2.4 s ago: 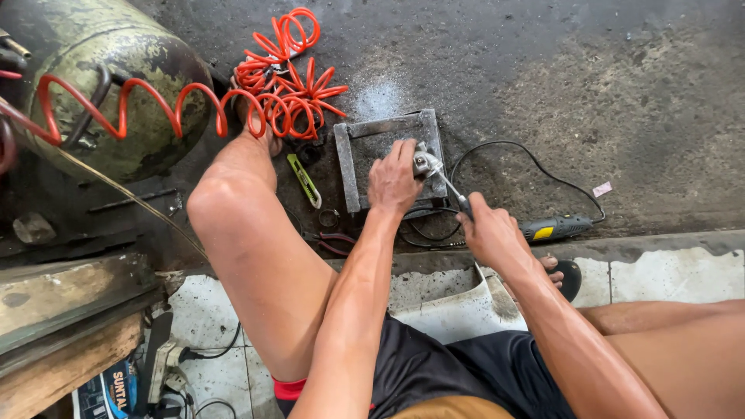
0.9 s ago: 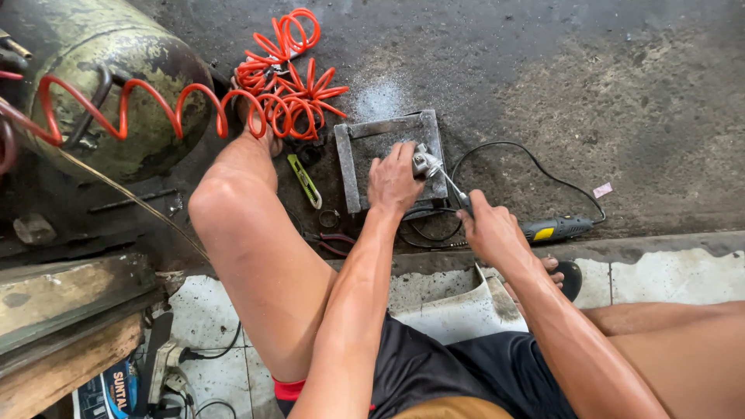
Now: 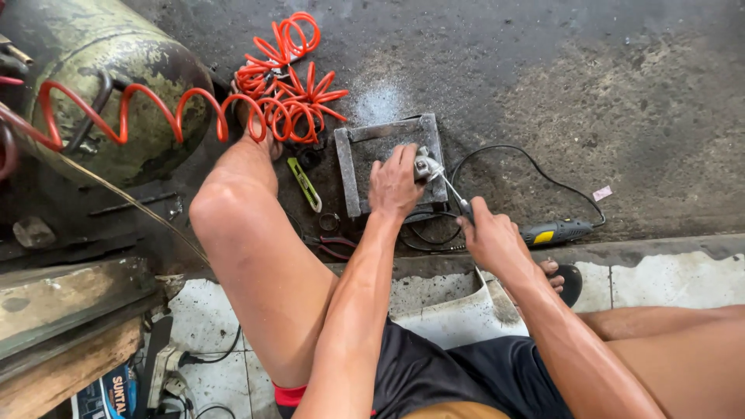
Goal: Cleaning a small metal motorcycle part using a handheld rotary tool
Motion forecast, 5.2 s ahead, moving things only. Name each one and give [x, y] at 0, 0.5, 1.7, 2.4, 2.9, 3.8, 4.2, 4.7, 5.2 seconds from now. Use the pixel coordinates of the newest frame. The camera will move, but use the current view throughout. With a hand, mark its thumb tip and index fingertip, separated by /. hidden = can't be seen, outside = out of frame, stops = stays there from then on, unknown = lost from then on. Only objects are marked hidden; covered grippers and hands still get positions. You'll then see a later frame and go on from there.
rotary tool handpiece with long bit: [463, 204] [465, 203] [464, 204] [464, 202] [492, 184] [464, 203] stops
right hand: [457, 221]/[468, 220] [460, 221]/[474, 221] [461, 214]/[474, 218] [460, 214]/[473, 218] [475, 204]/[492, 204] [469, 216]/[465, 204] stops

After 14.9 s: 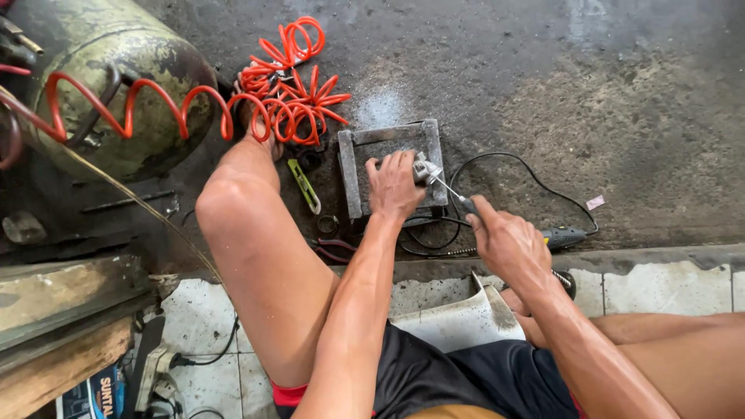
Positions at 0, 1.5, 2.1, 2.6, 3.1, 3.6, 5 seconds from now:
rotary tool handpiece with long bit: [466, 204] [469, 198] [465, 203] [470, 200] [466, 204] [500, 173] [492, 184]
left hand: [419, 182]/[414, 154] [418, 182]/[414, 153] [418, 182]/[413, 153] [421, 181]/[413, 156] [422, 179]/[413, 158] [424, 184]/[414, 169] [438, 176]/[426, 140]
right hand: [473, 217]/[473, 203] [474, 217]/[474, 201] [471, 218]/[471, 204] [472, 217]/[471, 201] [473, 216]/[472, 203] [498, 196]/[498, 183] [495, 199]/[495, 188]

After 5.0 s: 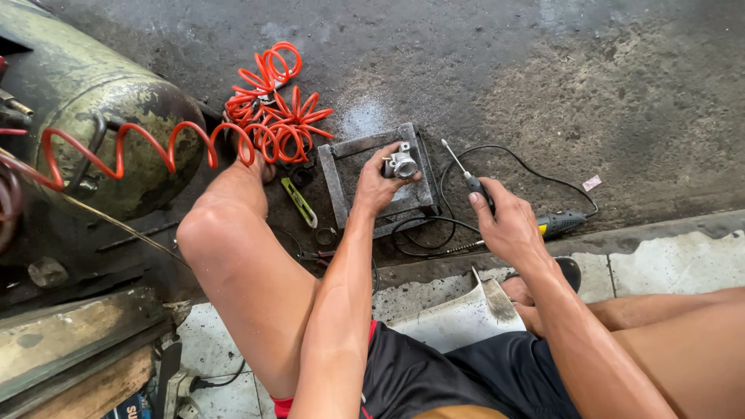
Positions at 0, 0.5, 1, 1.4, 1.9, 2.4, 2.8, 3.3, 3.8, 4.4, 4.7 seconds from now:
rotary tool handpiece with long bit: [470, 180] [471, 183] [470, 182] [469, 184] [468, 193] [447, 203] stops
left hand: [422, 179]/[406, 145] [422, 178]/[406, 151] [421, 169]/[403, 157] [425, 176]/[399, 154] [402, 178]/[400, 151] stops
right hand: [475, 195]/[476, 183] [474, 196]/[473, 182] [474, 196]/[472, 182] [473, 199]/[472, 184] [470, 207]/[471, 199] [453, 214]/[451, 202] stops

